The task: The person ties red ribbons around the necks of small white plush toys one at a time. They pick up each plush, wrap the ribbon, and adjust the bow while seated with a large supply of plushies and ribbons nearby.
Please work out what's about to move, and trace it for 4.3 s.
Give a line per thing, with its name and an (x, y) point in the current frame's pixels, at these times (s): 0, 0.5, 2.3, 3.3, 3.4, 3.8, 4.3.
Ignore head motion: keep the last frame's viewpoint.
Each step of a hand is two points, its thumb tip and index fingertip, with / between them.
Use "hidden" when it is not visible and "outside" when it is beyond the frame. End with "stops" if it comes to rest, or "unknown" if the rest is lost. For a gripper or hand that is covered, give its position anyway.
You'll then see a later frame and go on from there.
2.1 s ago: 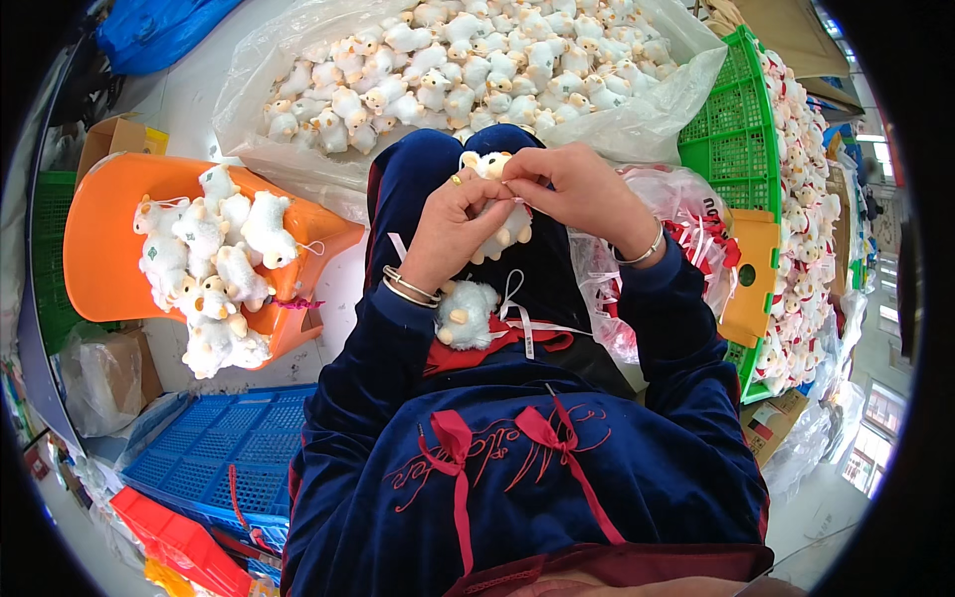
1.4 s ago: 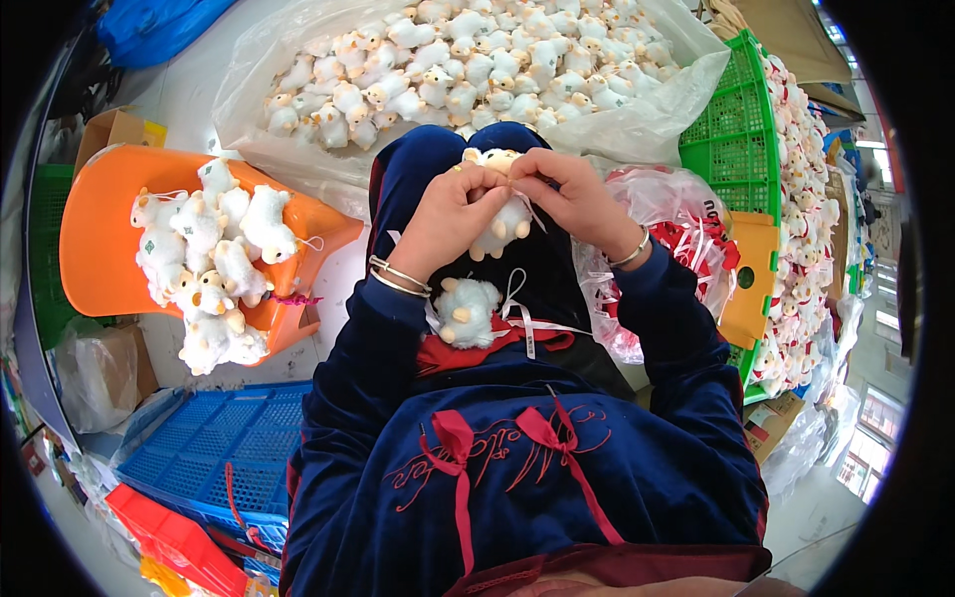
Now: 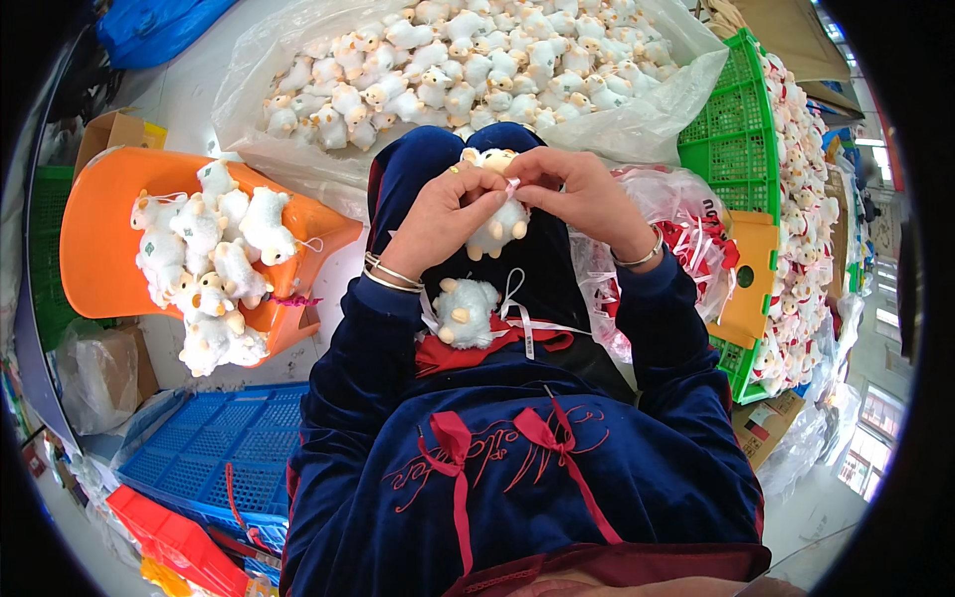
left hand: (505, 197)/(505, 194) (506, 203)/(509, 201) (497, 201)/(492, 198) (492, 196)/(489, 194) (492, 196)/(489, 195) (490, 199)/(483, 197) (500, 206)/(478, 210)
right hand: (520, 191)/(512, 182) (513, 175)/(515, 183) (508, 201)/(517, 197) (510, 201)/(519, 193) (513, 202)/(520, 193) (519, 203)/(530, 197) (533, 194)/(526, 184)

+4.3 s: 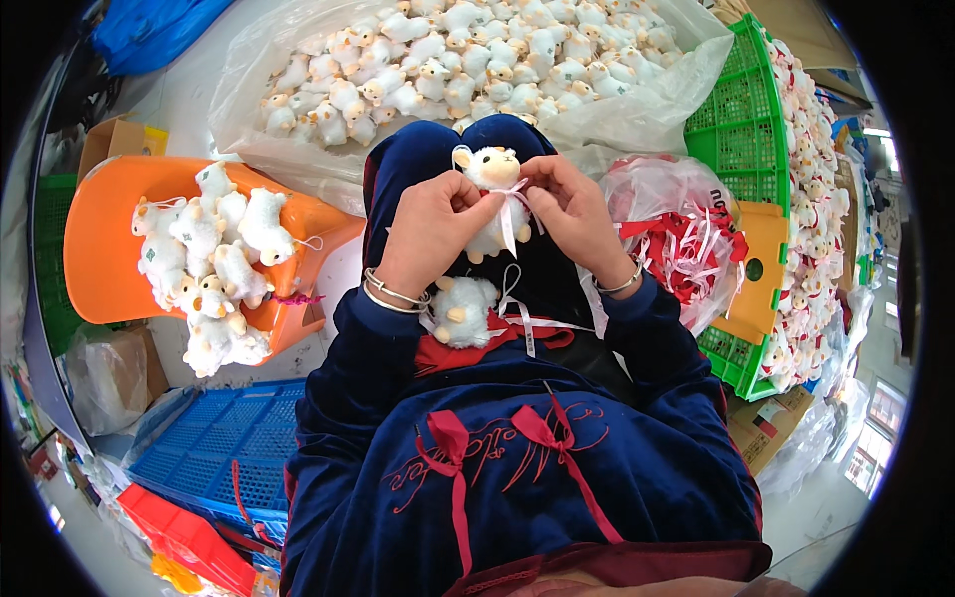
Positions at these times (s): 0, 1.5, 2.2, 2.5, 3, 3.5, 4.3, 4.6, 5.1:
small white plush lamb: (494, 204) (476, 204) (471, 202) (468, 204) (469, 203) (471, 205) (478, 204) (477, 206) (470, 207)
red cape with pale pink ribbon: (507, 194) (479, 189) (471, 187) (471, 189) (469, 193) (471, 197) (478, 198) (477, 201) (468, 201)
left hand: (496, 201)/(474, 205) (464, 183)/(455, 193) (456, 177)/(442, 190) (454, 185)/(432, 189) (459, 193)/(453, 199) (452, 176)/(452, 195) (460, 191)/(458, 201) (460, 202)/(458, 208) (442, 214)/(444, 213)
right hand: (530, 188)/(522, 178) (496, 179)/(497, 189) (483, 186)/(486, 189) (483, 187)/(484, 189) (485, 189)/(485, 190) (485, 190)/(487, 193) (492, 185)/(497, 190) (491, 188)/(498, 196) (484, 190)/(490, 195)

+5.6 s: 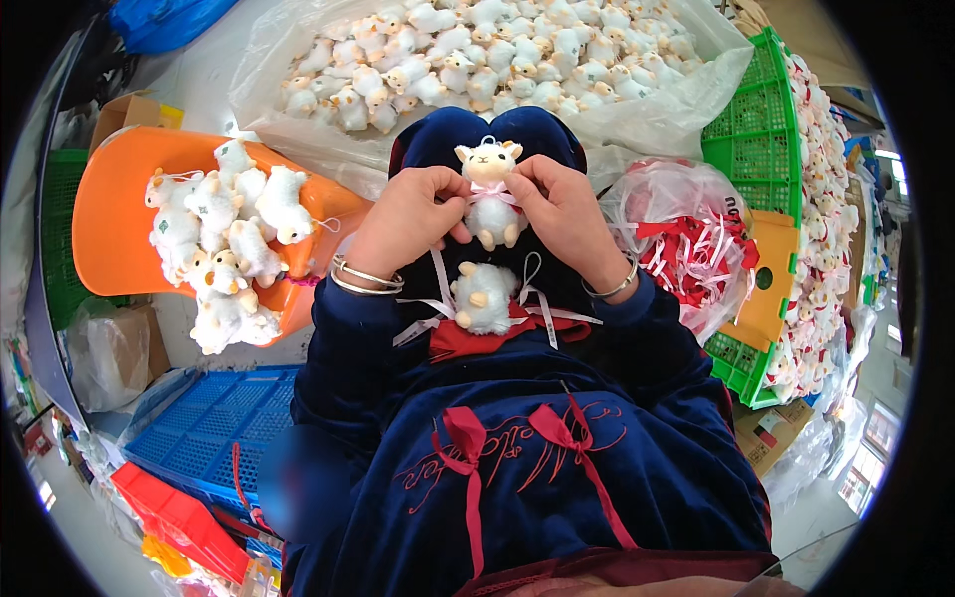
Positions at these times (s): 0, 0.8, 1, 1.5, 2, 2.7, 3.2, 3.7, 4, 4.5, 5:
small white plush lamb: (483, 297) (483, 297) (483, 297) (483, 297) (483, 297) (483, 297) (467, 296) (521, 208) (522, 192) (564, 170) (549, 156)
red cape with pale pink ribbon: (491, 191) (500, 194) (500, 192) (500, 188) (503, 175) hidden hidden hidden hidden hidden hidden
red cape with pale pink ribbon: hidden hidden hidden hidden hidden hidden hidden (556, 195) (552, 161) (593, 152) (535, 169)
red cape with pale pink ribbon: hidden hidden hidden hidden hidden hidden hidden (456, 274) (462, 262) (549, 321) (497, 308)
left hand: (470, 200)/(472, 202) (474, 191)/(478, 210) (463, 179)/(475, 204) (478, 184)/(470, 187) (516, 223)/(482, 175) (494, 213)/(502, 188) (450, 199)/(455, 194) (425, 200)/(441, 198) (485, 227)/(485, 199) (553, 349)/(547, 337) (540, 192)/(531, 179)
right hand: (508, 178)/(511, 185) (525, 172)/(523, 190) (546, 163)/(528, 189) (528, 172)/(526, 188) (524, 186)/(523, 177) (829, 214)/(804, 168) (468, 325)/(454, 257) (560, 201)/(530, 155) (563, 166)/(533, 146) (600, 156)/(582, 125) (544, 189)/(552, 139)

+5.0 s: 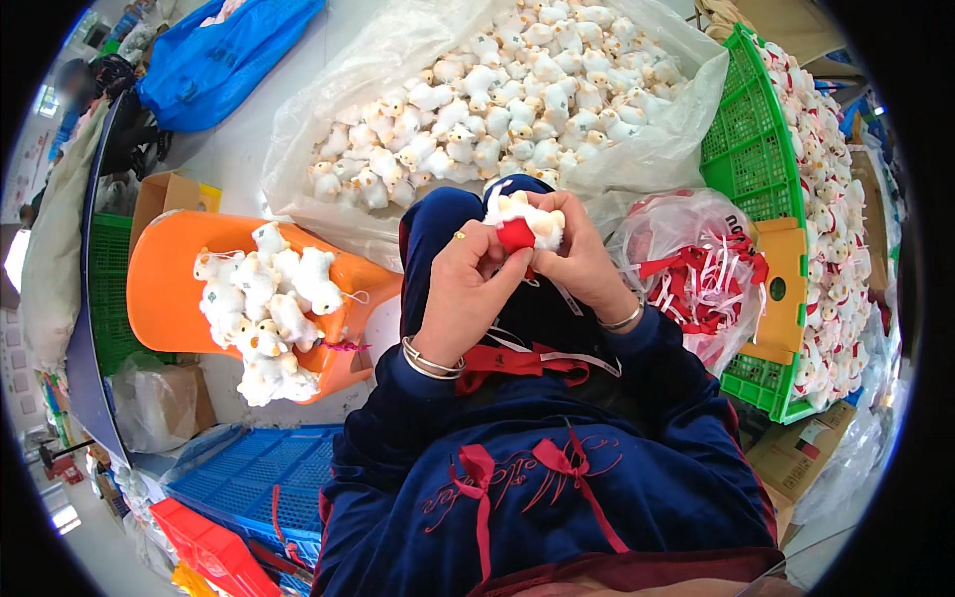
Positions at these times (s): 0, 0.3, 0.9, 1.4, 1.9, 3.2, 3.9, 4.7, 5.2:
small white plush lamb: (527, 221) (528, 227) (509, 273) (499, 291) (489, 259) (483, 255) (491, 256) stops
red cape with pale pink ribbon: (516, 234) (468, 221) (446, 214) (506, 249) (524, 227) (520, 237) (523, 253) (512, 246) (510, 239)
left hand: (522, 255)/(513, 244) (482, 228)/(474, 223) (436, 202)/(445, 198) (476, 292)/(495, 250) (486, 274)/(482, 239) (479, 256)/(482, 233) (479, 285)/(470, 268) (485, 265)/(472, 267) (481, 264)/(477, 264)
right hand: (527, 251)/(531, 203) (542, 223)/(537, 197) (506, 261)/(493, 225) (479, 265)/(473, 253) (504, 230)/(495, 223) (531, 234)/(529, 235) (493, 277)/(518, 249) (515, 250)/(514, 251) (503, 246)/(514, 248)

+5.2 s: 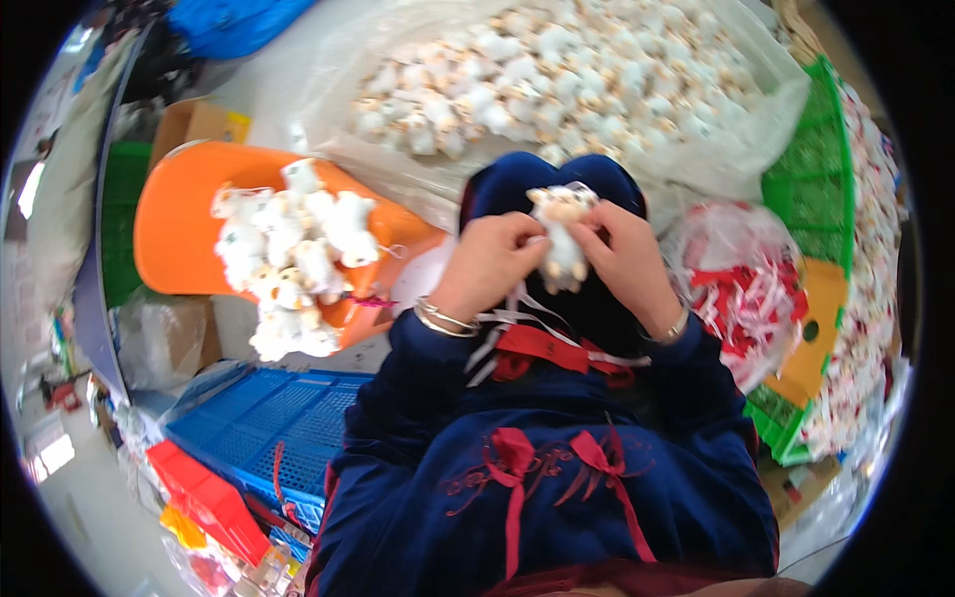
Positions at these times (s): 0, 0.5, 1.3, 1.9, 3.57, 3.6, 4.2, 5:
left hand: (544, 243)/(537, 239) (563, 232)/(546, 239) (554, 235)/(570, 229) (566, 223)/(574, 228) (551, 240)/(554, 240) (551, 240)/(554, 240) (561, 254)/(563, 248) (546, 212)/(548, 213)
right hand: (572, 227)/(581, 231) (574, 225)/(586, 228) (579, 236)/(579, 233) (587, 225)/(571, 208) (595, 206)/(587, 196) (594, 212)/(585, 197) (613, 179)/(608, 186) (582, 255)/(575, 250)

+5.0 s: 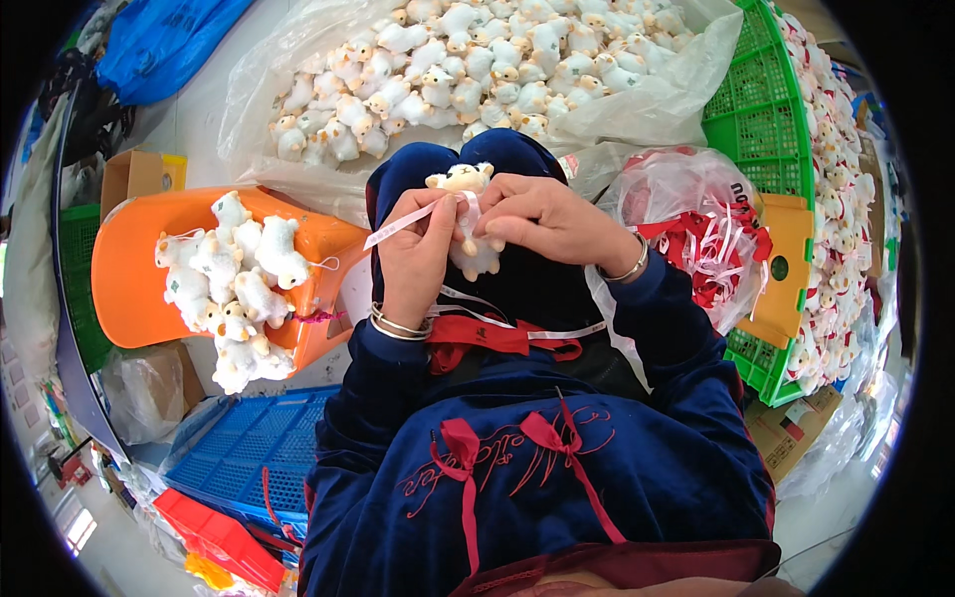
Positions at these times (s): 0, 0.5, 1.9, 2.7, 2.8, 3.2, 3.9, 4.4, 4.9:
red cape with pale pink ribbon: (470, 206) (473, 203) (474, 207) (459, 219) (460, 221) (465, 225) (455, 215) stops
left hand: (451, 200)/(455, 200) (470, 215)/(469, 208) (465, 229)/(456, 226) (436, 242)/(431, 238) (445, 240)/(441, 233) (464, 247)/(462, 242) (440, 199)/(440, 191) (448, 211)/(444, 218) (431, 216)/(429, 216)
right hand: (494, 238)/(488, 233) (479, 197)/(487, 188) (504, 186)/(515, 184) (476, 214)/(490, 200) (475, 224)/(483, 203) (479, 226)/(475, 211) (481, 218)/(474, 207) (459, 224)/(477, 210) (487, 222)/(482, 209)

